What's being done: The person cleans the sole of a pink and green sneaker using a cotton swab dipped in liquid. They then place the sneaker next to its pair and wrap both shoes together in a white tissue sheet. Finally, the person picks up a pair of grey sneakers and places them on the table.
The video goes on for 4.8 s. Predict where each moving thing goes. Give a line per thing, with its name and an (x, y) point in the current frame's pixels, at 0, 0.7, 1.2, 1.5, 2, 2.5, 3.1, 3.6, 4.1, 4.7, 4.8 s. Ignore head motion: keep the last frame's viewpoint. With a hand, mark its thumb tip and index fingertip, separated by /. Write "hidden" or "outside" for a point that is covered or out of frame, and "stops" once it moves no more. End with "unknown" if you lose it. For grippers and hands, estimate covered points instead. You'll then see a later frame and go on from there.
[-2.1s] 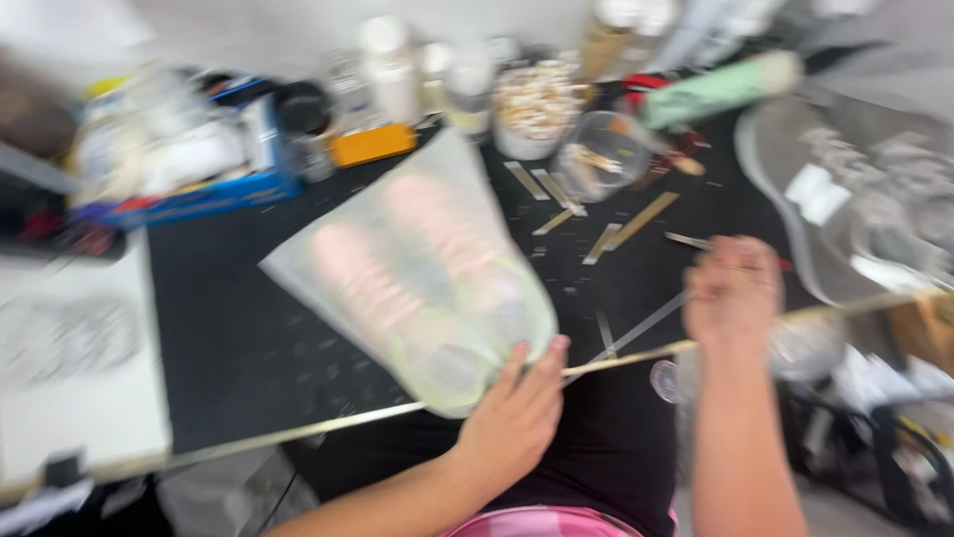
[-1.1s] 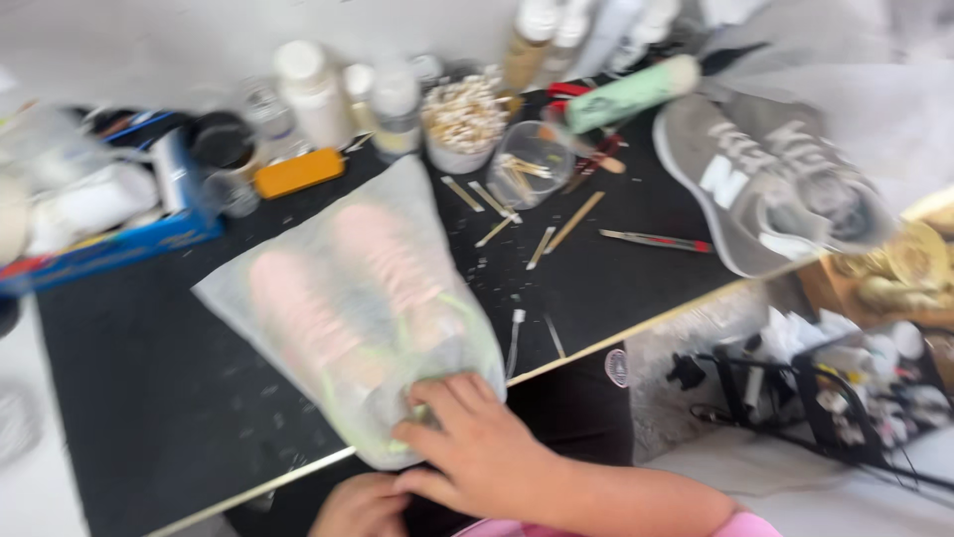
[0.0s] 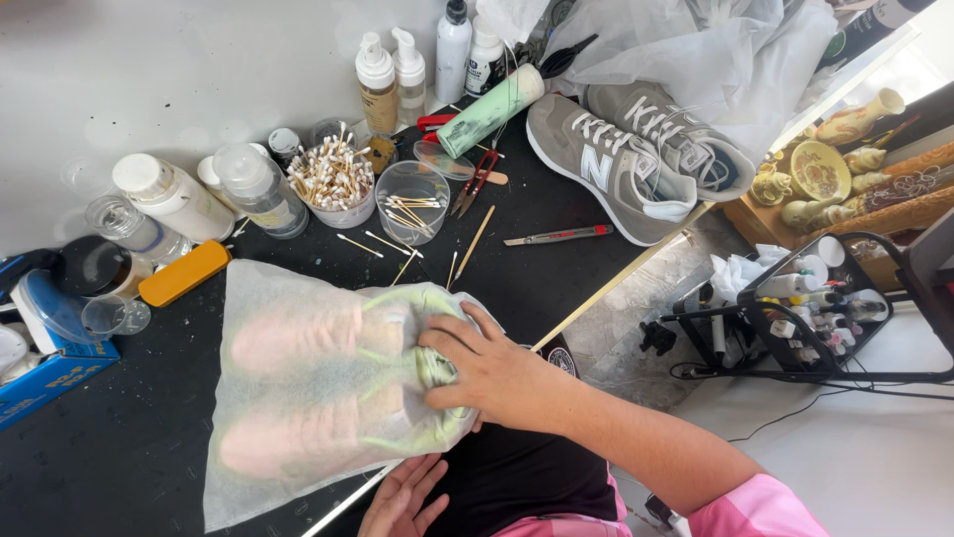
pink and green sneakers in white bag: (340, 385) (402, 271) (789, 210) (844, 229) (854, 252) (717, 235) (660, 202) (662, 164) stops
grey New Balance sneaker: (608, 167) (608, 167) (586, 163) (572, 169) (607, 198) (552, 255) (491, 252) (502, 238) (493, 238) (507, 246) (508, 248)
grey New Balance sneaker: (671, 137) (671, 137) (671, 137) (672, 149) (725, 197) (689, 243) (600, 240) (611, 222) (596, 212) stops
left hand: (405, 485)/(418, 456) (389, 454)/(387, 418) (603, 222)/(637, 199) (652, 199)/(655, 201) (654, 218)/(674, 216) (592, 269)/(620, 266) (554, 285)/(565, 284) (573, 278)/(596, 269) (577, 265)/(586, 239) (488, 212)/(470, 216) (446, 232)/(420, 247)
right hand: (475, 429)/(437, 402) (541, 374)/(554, 354) (747, 328)/(813, 328) (785, 340)/(841, 342) (800, 345)/(855, 336) (712, 341)/(757, 321) (666, 298)/(693, 269) (674, 259)/(701, 240) (598, 298)/(602, 281) (563, 289)/(597, 279) (570, 285)/(600, 274)

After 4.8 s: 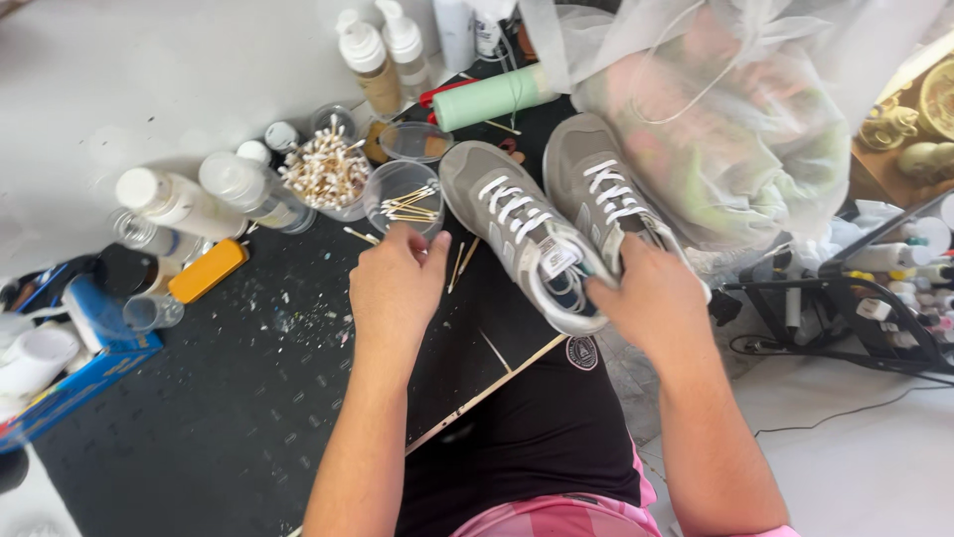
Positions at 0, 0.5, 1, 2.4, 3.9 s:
grey New Balance sneaker: (525, 236) (578, 237) (445, 427) (300, 459) (253, 456)
grey New Balance sneaker: (614, 201) (662, 185) (476, 308) (148, 449) (157, 441)
red thread snips: (482, 170) (482, 170) (482, 170) (482, 170) (551, 158)
red and grey utility knife: (556, 225) (556, 225) (556, 225) (556, 225) (517, 194)
left hand: (448, 230)/(423, 245) (417, 193)/(407, 221) (254, 397)/(335, 365) outside/(178, 527) (421, 222)/(402, 216)
right hand: (589, 280)/(624, 265) (667, 290)/(679, 278) (530, 405)/(538, 377) (225, 402)/(162, 379) (554, 187)/(554, 180)

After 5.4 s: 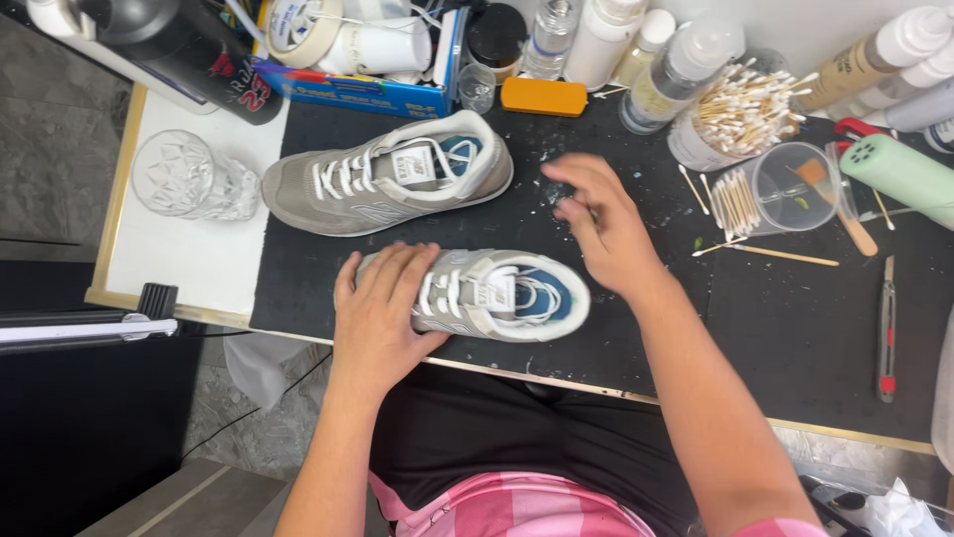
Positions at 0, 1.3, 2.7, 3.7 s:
grey New Balance sneaker: (470, 294) (585, 285) (518, 294) (517, 299)
grey New Balance sneaker: (388, 176) (410, 166) (390, 174) (390, 174)
red thread snips: hidden (738, 263) (598, 283) (596, 288)
left hand: (450, 341)/(433, 249) (402, 220)/(353, 152) (582, 271)/(587, 270) (533, 274)/(530, 253)
right hand: (564, 204)/(551, 171) (707, 255)/(697, 268) (611, 309)/(595, 279) (611, 304)/(603, 284)

